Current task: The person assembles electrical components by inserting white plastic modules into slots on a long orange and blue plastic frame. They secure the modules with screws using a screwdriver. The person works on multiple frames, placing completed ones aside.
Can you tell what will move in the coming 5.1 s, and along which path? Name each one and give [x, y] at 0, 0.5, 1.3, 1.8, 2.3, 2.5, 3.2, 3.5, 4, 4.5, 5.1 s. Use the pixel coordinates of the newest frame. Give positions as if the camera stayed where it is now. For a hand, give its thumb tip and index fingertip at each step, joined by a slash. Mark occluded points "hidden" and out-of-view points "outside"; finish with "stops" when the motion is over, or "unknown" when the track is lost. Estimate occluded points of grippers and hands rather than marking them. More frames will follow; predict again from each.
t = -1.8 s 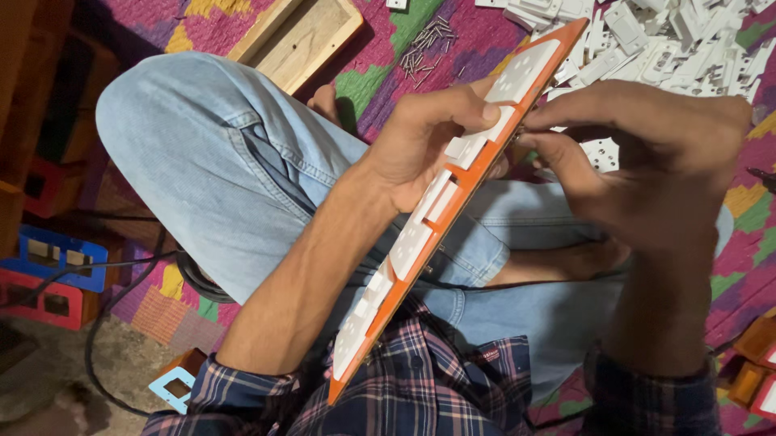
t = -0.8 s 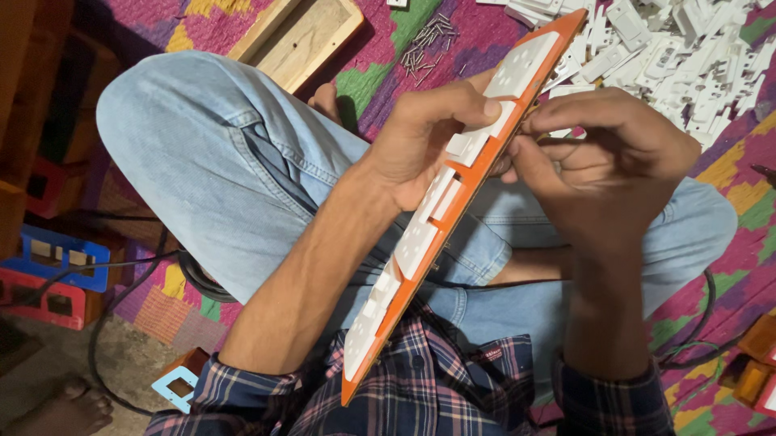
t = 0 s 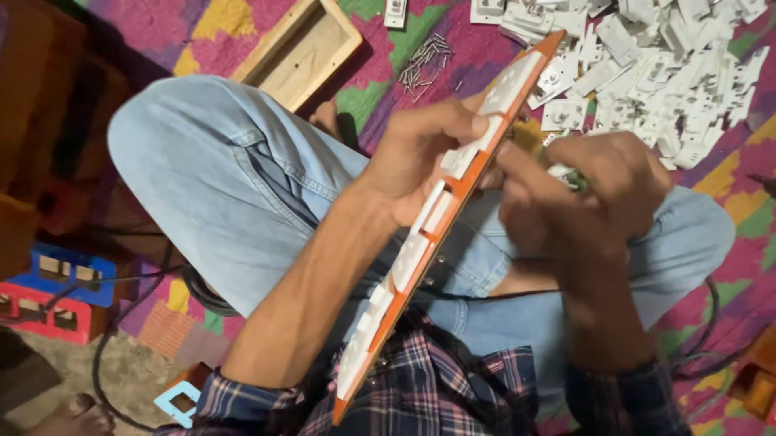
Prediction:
orange switchboard panel with white sockets and switches: [441, 218] [436, 208] [481, 188] [467, 179] [486, 158] [487, 159] [469, 165] [477, 162] [484, 166] [475, 168] [395, 161]
small metal screw: hidden hidden hidden hidden [521, 144] [516, 142] [496, 147] [511, 148] [516, 151] [505, 150] hidden
left hand: [471, 123]/[509, 113] [469, 101]/[498, 104] [487, 170]/[488, 114] [475, 157]/[458, 104] [496, 151]/[478, 102] [498, 153]/[479, 92] [483, 149]/[461, 96] [485, 150]/[458, 98] [498, 156]/[473, 104] [492, 156]/[459, 107] [374, 104]/[396, 103]
right hand: [520, 177]/[517, 161] [527, 131]/[523, 107] [443, 72]/[444, 67] [471, 42]/[470, 42] [525, 160]/[535, 149] [519, 156]/[534, 142] [510, 146]/[507, 143] [522, 159]/[516, 148] [531, 160]/[530, 150] [516, 157]/[517, 158] [497, 182]/[492, 177]

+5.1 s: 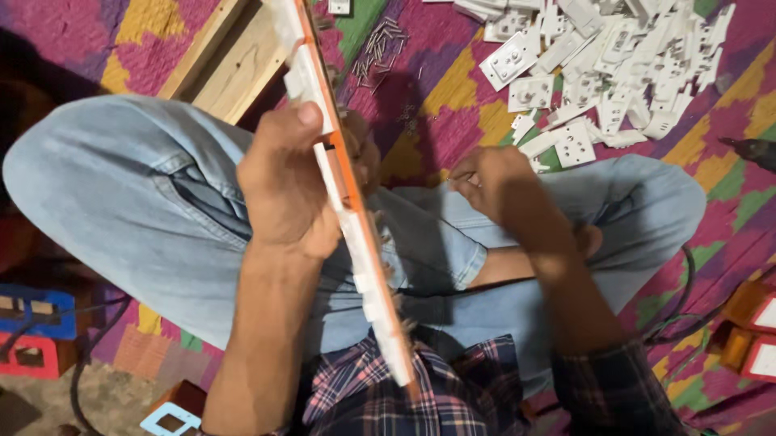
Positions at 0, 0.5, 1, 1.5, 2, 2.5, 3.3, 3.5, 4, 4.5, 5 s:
orange switchboard panel with white sockets and switches: [339, 176] [373, 207] [409, 237] [408, 252] [413, 247] [410, 243] [410, 233] [406, 233] [399, 177] [398, 160] [398, 136]
left hand: [307, 117]/[333, 111] [371, 133]/[442, 111] [421, 177]/[488, 170] [435, 185]/[466, 205] [433, 184]/[465, 205] [426, 165]/[467, 192] [419, 152]/[453, 175] [413, 148]/[444, 168] [357, 138]/[387, 104] [403, 152]/[377, 94] [408, 151]/[373, 83]
right hand: [465, 172]/[459, 167] [453, 180]/[457, 175] [478, 218]/[490, 204] [483, 229]/[482, 201] [483, 209]/[474, 192] [456, 209]/[463, 191] [473, 194]/[464, 180] [463, 174]/[461, 165] [420, 47]/[428, 62] [401, 55]/[407, 49] [462, 138]/[471, 124]

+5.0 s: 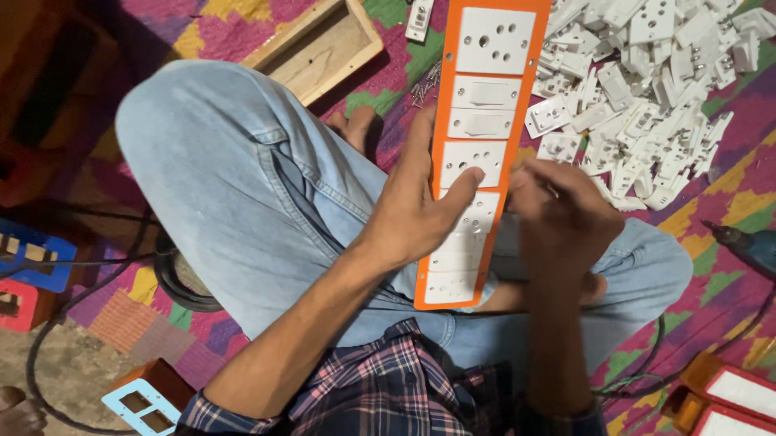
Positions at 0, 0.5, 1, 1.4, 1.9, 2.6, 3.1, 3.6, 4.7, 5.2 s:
orange switchboard panel with white sockets and switches: [474, 157] [474, 165] [435, 149] [434, 179] [459, 198] [461, 201] [463, 201] [462, 198] [469, 127] [461, 121]
small metal screw: [508, 125] [509, 137] [465, 104] hidden hidden hidden hidden hidden [503, 53] [499, 47]
small metal screw: [510, 171] [494, 174] hidden hidden hidden hidden hidden hidden [501, 103] [493, 100]
left hand: [480, 173]/[464, 108] [474, 182]/[463, 116] [458, 146]/[432, 97] [423, 145]/[464, 115] [456, 165]/[492, 153] [463, 166]/[490, 157] [465, 168]/[488, 162] [462, 165]/[489, 162] [481, 179]/[458, 92] [470, 170]/[447, 90]
right hand: [521, 171]/[532, 161] [492, 185]/[503, 180] [522, 159]/[513, 147] [468, 143]/[469, 134] [497, 190]/[507, 178] [496, 184]/[506, 168] [530, 170]/[541, 170] [517, 187]/[503, 181] [446, 101]/[446, 95] [464, 107]/[468, 96]

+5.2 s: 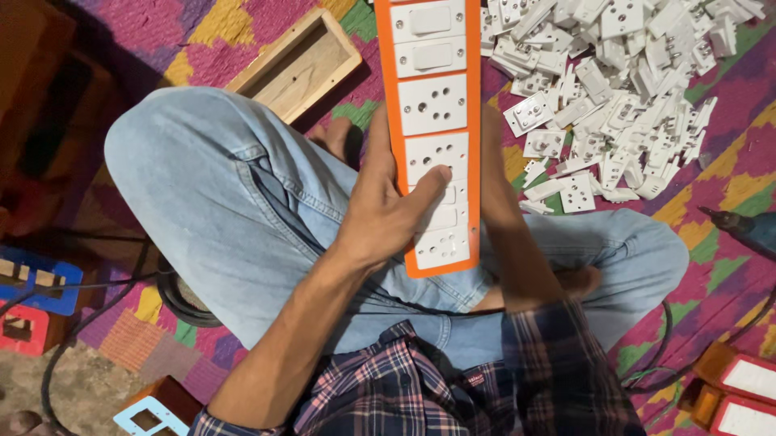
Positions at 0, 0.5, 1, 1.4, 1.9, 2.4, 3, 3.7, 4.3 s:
orange switchboard panel with white sockets and switches: [433, 124] [444, 128] [416, 124] [432, 138] [470, 157] [466, 152] stops
small metal screw: [461, 51] [476, 58] [442, 47] hidden hidden hidden hidden hidden hidden
small metal screw: [461, 102] [472, 106] [442, 97] hidden hidden hidden hidden hidden hidden
left hand: [445, 170]/[417, 95] [454, 171]/[424, 94] [436, 151]/[408, 103] [418, 150]/[444, 115] [441, 172]/[477, 156] [438, 168]/[476, 152] [441, 164]/[467, 156] [441, 163]/[469, 147] [445, 167]/[473, 150]
right hand: [443, 111]/[446, 101] [477, 168]/[490, 161] [521, 144]/[505, 140] [456, 156]/[455, 148] [480, 191]/[492, 185] [470, 185]/[482, 174] [469, 189]/[477, 174] [470, 192]/[476, 175] [489, 175]/[500, 171]

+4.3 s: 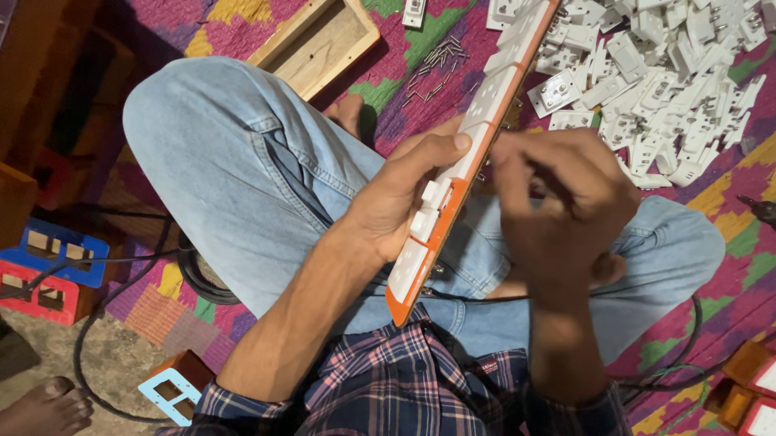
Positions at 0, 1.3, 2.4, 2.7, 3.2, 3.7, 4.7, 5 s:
orange switchboard panel with white sockets and switches: [483, 126] [450, 85] [471, 66] [476, 71] [472, 73] [447, 64] [510, 103] [510, 100]
small metal screw: hidden [465, 39] [500, 39] [505, 46] [499, 53] hidden hidden hidden
small metal screw: hidden [479, 92] [502, 100] [500, 105] hidden hidden hidden hidden
small metal screw: hidden hidden [507, 148] [496, 146] [484, 150] hidden hidden hidden
left hand: [462, 140]/[492, 125] [466, 153]/[439, 59] [485, 154]/[457, 81] [484, 157]/[455, 77] [472, 152]/[444, 75] [472, 141]/[428, 79] [460, 164]/[509, 114] [462, 163]/[511, 116]
right hand: [508, 148]/[520, 144] [486, 51]/[476, 53] [521, 154]/[535, 143] [507, 151]/[516, 140] [485, 165]/[491, 151] [498, 169]/[488, 160] [497, 183]/[502, 171] [495, 181]/[501, 173]

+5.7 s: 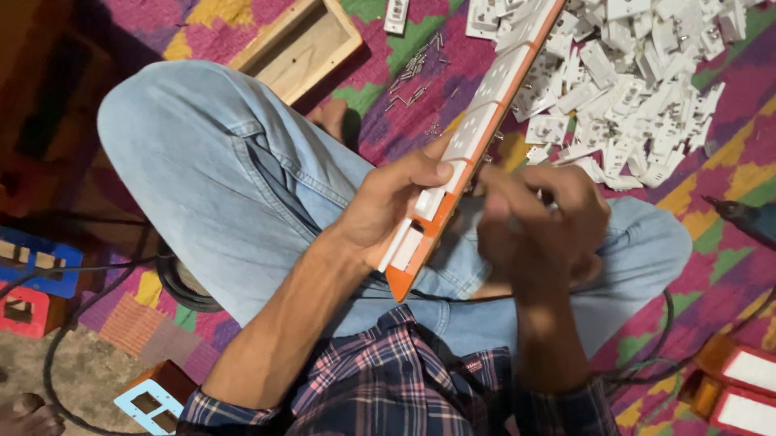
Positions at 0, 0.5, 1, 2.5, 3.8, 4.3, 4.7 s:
orange switchboard panel with white sockets and switches: [491, 107] [477, 102] [464, 91] [438, 48] [451, 67] [446, 100] [444, 132]
small metal screw: hidden hidden hidden [483, 164] [461, 153] stops
left hand: [437, 172]/[478, 138] [432, 164]/[470, 138] [429, 145]/[460, 155] [457, 162]/[429, 82] [454, 153]/[421, 90] [455, 148]/[415, 91] [447, 155]/[411, 104]
right hand: [486, 179]/[484, 169] [480, 203]/[472, 183] [478, 160]/[476, 150] [496, 164]/[511, 151] [459, 171]/[463, 168] [458, 170]/[457, 174] [461, 171]/[462, 168]

